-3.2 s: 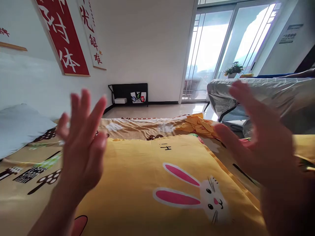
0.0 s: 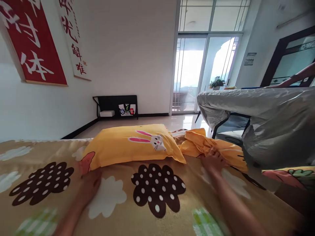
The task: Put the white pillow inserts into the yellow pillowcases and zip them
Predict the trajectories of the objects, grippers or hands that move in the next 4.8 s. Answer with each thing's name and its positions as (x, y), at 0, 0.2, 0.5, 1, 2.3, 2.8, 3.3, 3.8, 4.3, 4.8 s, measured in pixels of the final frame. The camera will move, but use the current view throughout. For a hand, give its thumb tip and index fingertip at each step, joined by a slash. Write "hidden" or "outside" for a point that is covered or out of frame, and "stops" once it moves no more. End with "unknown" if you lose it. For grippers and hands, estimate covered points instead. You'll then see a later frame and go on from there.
yellow bunny pillowcase with open zipper: (212, 148) (221, 148) (242, 148) hidden hidden hidden hidden hidden hidden hidden
left hand: (99, 179)/(101, 170) (94, 199)/(98, 189) (107, 206)/(110, 193) unknown

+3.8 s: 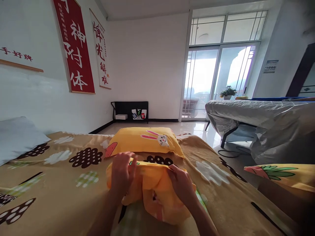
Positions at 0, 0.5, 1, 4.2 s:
yellow bunny pillowcase with open zipper: (153, 189) (152, 188) (151, 197) (150, 203)
left hand: (136, 161)/(136, 157) (133, 159)/(134, 161) (155, 177)/(158, 172) outside/(12, 108)
right hand: (168, 169)/(166, 177) (162, 176)/(165, 181) (159, 177)/(159, 179) (257, 97)/(251, 115)

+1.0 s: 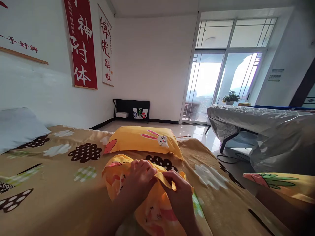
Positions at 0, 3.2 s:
yellow bunny pillowcase with open zipper: (150, 197) (150, 203)
left hand: (154, 177)/(158, 173) outside/(17, 98)
right hand: (158, 177)/(158, 179) (263, 104)/(256, 122)

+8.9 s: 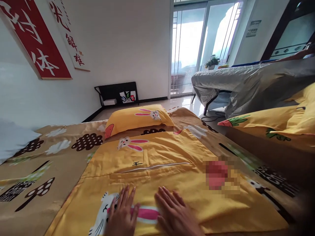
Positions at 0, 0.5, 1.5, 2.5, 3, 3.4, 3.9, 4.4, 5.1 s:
yellow bunny pillowcase with open zipper: (153, 180) (153, 180) (153, 180) (153, 180) (153, 180) (153, 180) (153, 180) (155, 178) (154, 172)
left hand: (133, 205)/(134, 189) (97, 204)/(102, 184) (122, 148)/(123, 145) (119, 149)/(118, 145) (120, 158)/(120, 152) (132, 155)/(132, 150) (124, 145)/(122, 141) (151, 166)/(151, 154) (147, 154)/(144, 146)
right hand: (159, 217)/(154, 194) (190, 186)/(187, 170) (174, 137)/(173, 132) (181, 139)/(181, 133) (171, 152)/(170, 145) (164, 151)/(161, 147) (172, 139)/(171, 134) (164, 162)/(162, 163) (143, 203)/(145, 198)

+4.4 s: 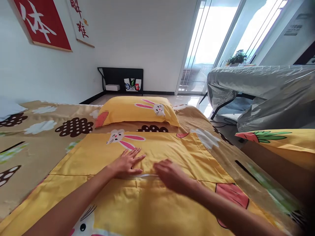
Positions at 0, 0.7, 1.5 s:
yellow bunny pillowcase with open zipper: (145, 184) (145, 177) (138, 173)
left hand: (142, 173)/(146, 157) (140, 155)/(139, 143) (62, 160)/(64, 154)
right hand: (160, 172)/(158, 171) (123, 224)/(126, 217) (144, 174)/(139, 162)

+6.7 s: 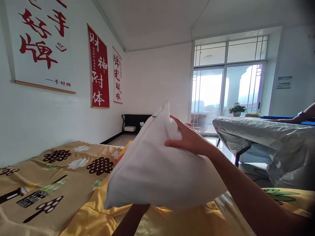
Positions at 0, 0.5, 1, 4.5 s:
yellow bunny pillowcase with open zipper: (157, 220) (157, 220) (157, 220) (115, 222)
white pillow insert: (160, 167) (165, 164) (164, 173) (168, 209)
right hand: (166, 137)/(168, 117) (169, 135)/(170, 126) (148, 153)/(149, 151) (142, 188)/(140, 188)

